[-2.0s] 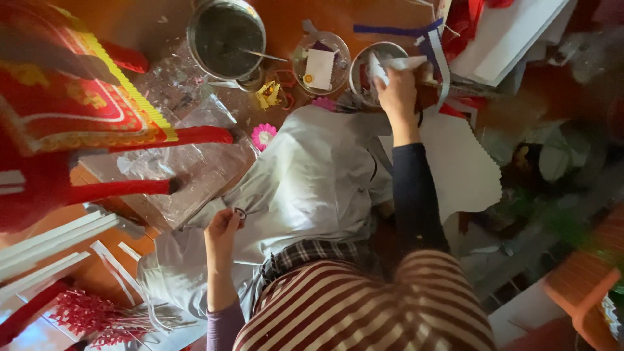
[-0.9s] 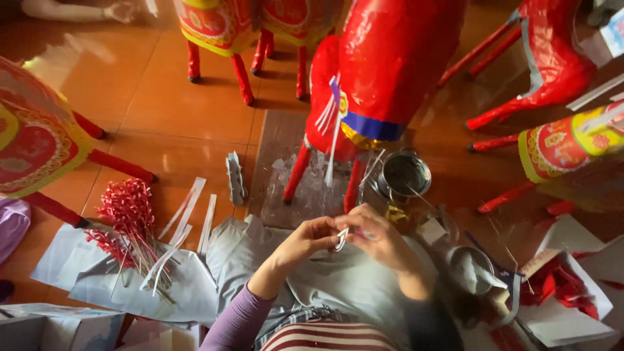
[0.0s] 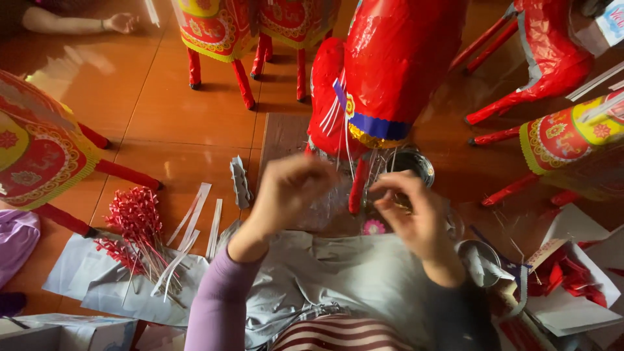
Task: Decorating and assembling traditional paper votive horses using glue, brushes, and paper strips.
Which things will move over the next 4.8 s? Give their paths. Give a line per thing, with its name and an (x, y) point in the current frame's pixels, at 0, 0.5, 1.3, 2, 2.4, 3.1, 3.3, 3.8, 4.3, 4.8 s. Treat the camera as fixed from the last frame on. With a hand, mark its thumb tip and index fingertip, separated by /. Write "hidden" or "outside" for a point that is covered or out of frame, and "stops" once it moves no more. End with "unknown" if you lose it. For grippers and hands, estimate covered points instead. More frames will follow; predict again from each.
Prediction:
red paper horse: (371, 88) (371, 88) (371, 88) (396, 83) (395, 85) (391, 88) (384, 107) stops
paper eye cutout: (347, 178) (364, 60) (380, 55) (375, 45) (373, 50) (374, 64) (374, 77) stops
white jagged paper face cutout: (487, 268) (487, 268) (487, 268) (487, 268) (487, 268) (487, 268) (487, 268) (487, 268) (501, 281) (466, 252)
left hand: (333, 184)/(334, 177) (356, 60)/(356, 40) (382, 70)/(363, 40) (335, 100)/(369, 64) (348, 103)/(366, 59) (326, 115)/(354, 84) (316, 118)/(325, 102) (299, 265)/(306, 253) (319, 259)/(327, 245) (369, 247)/(377, 234)
right hand: (370, 205)/(378, 183) (444, 140)/(454, 123) (442, 130)/(448, 112) (449, 110)/(460, 71) (448, 110)/(459, 72) (442, 111)/(453, 83) (428, 132)/(446, 102) (453, 255)/(456, 261) (529, 293)/(530, 289) (481, 245)/(478, 234)

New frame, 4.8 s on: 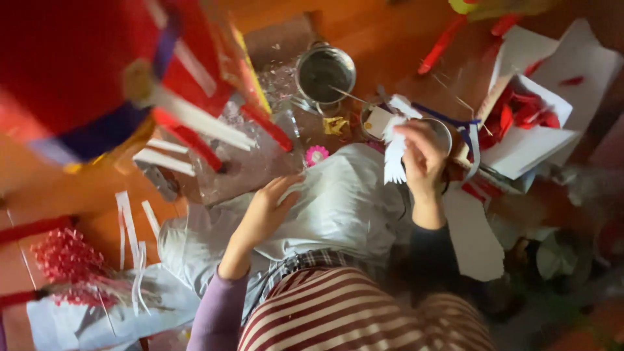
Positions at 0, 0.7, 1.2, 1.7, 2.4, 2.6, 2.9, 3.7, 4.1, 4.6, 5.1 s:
white jagged paper face cutout: (395, 154) (197, 263) hidden hidden hidden hidden hidden hidden hidden hidden hidden
left hand: (296, 194)/(300, 176) (258, 212)/(233, 201) (116, 90)/outside (127, 51)/outside (90, 45)/outside (99, 46)/outside (98, 75)/outside (107, 146)/outside (113, 208)/(69, 105) (155, 175)/(144, 166) (214, 209)/(211, 208)
right hand: (411, 136)/(404, 126) (259, 197)/(253, 192) outside unknown

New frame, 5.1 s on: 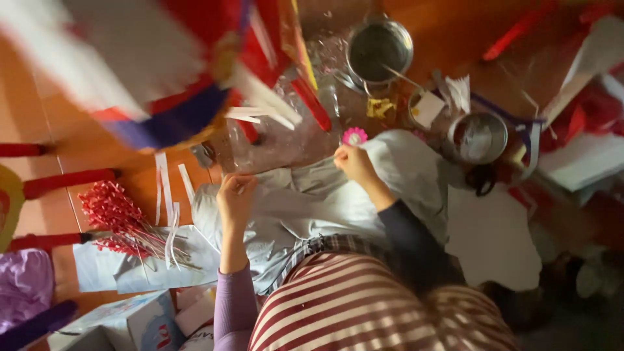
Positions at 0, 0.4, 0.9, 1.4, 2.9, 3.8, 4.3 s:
small metal hand tool: hidden hidden hidden hidden hidden (437, 165) (451, 163)
left hand: (254, 180)/(252, 179) (236, 176)/(249, 179) (249, 178)/(254, 171) (208, 176)/(207, 166) (380, 238)/(385, 232) (383, 259)/(387, 255) (370, 250)/(379, 241)
right hand: (335, 159)/(336, 157) (377, 136)/(376, 124) (466, 163)/(464, 161) (430, 139)/(427, 136) (472, 177)/(473, 173) (444, 169)/(442, 166) (456, 165)/(458, 158)

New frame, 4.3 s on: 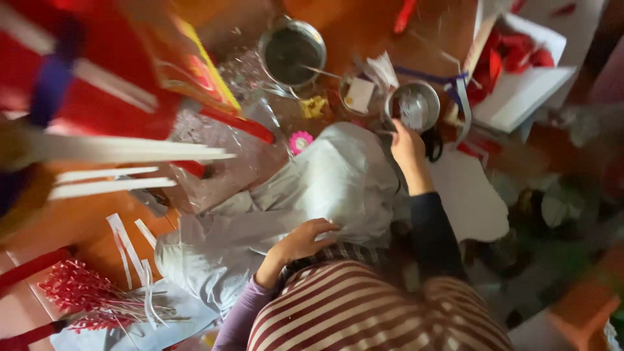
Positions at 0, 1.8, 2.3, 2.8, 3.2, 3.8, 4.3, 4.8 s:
red paper horse: (97, 73) outside outside outside (99, 4) (129, 82) stops
small metal hand tool: (388, 131) hidden hidden hidden hidden (438, 4) (389, 160) (402, 153)
left hand: (332, 243)/(339, 231) outside outside (4, 176)/outside outside outside (225, 221)/(232, 212) (240, 214)/(245, 209)

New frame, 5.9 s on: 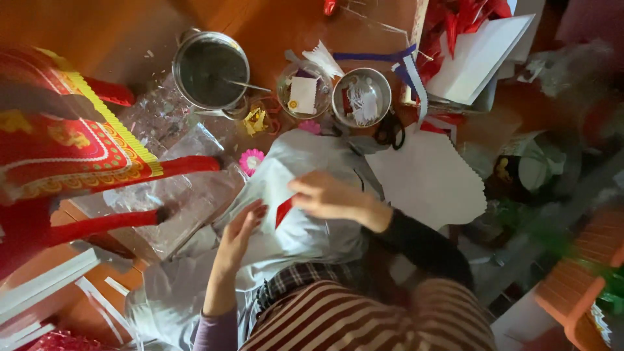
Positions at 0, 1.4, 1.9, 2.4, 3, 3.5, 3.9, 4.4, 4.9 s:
pointed red paper ear: (284, 211) (238, 228) (240, 227) (222, 234) (208, 222) (239, 224) (226, 219) (230, 223) (208, 255)
pointed red paper ear: hidden (449, 68) (453, 64) (235, 227) (232, 228) (248, 207) (417, 71) hidden hidden
left hand: (254, 216)/(260, 206) (234, 235)/(240, 228) (237, 234)/(242, 227) (219, 245)/(222, 236) (203, 231)/(203, 225) (235, 224)/(240, 222) (226, 228)/(217, 221) (220, 230)/(221, 227) (208, 260)/(214, 255)
right hand: (304, 201)/(302, 198) (463, 56)/(464, 59) (456, 58)/(448, 58) (239, 220)/(237, 223) (233, 219)/(233, 216) (242, 214)/(239, 210) (436, 86)/(430, 78) (266, 113)/(259, 103) (174, 100)/(177, 87)

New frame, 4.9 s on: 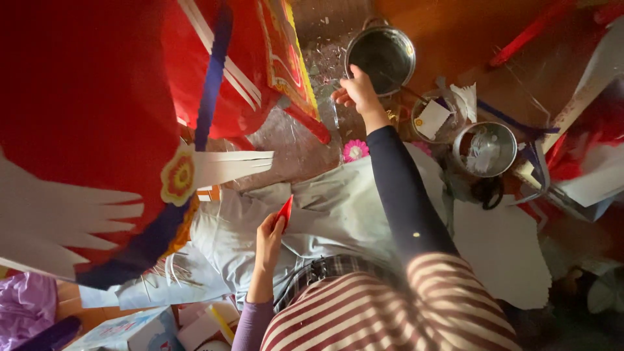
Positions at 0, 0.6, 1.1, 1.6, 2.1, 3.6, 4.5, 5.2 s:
pointed red paper ear: (284, 213) (299, 204) (302, 221) (301, 232) (296, 216) (293, 186) (300, 197) (299, 189)
left hand: (283, 217)/(287, 216) (287, 213)/(291, 205) (297, 225)/(306, 226) (292, 233)/(301, 232) (285, 221)/(294, 224) (290, 202)/(296, 189) (298, 197)/(296, 191) (294, 196)/(296, 193)
right hand: (341, 80)/(345, 71) (334, 164)/(323, 150) (310, 231)/(300, 231) (324, 232)/(318, 232) (375, 127)/(369, 121) (318, 202)/(321, 185) (312, 198)/(305, 192) (303, 213)/(298, 191)

